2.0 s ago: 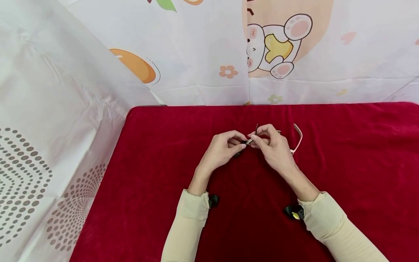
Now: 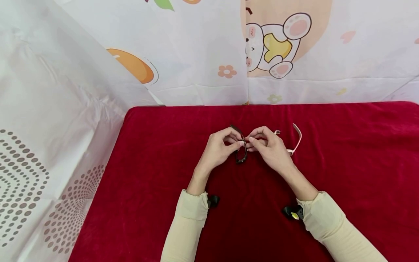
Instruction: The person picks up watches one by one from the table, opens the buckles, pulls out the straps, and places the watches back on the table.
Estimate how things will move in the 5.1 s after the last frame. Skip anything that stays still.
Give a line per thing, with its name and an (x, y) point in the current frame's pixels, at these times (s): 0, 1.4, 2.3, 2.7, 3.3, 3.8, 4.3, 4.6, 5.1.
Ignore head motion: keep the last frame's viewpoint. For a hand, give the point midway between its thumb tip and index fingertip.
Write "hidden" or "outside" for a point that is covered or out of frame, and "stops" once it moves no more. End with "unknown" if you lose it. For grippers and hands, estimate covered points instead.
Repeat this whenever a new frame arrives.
left hand: (242, 143) (238, 140) (236, 136) (233, 132) (228, 129) (225, 129) (224, 128) stops
right hand: (250, 137) (243, 145) (242, 147) (243, 147) (241, 144) (242, 140) (243, 138) (244, 136) (243, 134)

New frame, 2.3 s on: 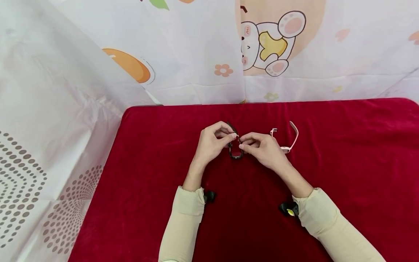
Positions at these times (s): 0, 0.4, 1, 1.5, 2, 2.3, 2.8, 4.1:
left hand: (233, 135) (230, 130) (225, 128) (222, 128) (221, 127) (221, 127) (219, 128) (219, 135)
right hand: (239, 145) (240, 145) (239, 142) (239, 138) (240, 137) (241, 134) (240, 132) (238, 132)

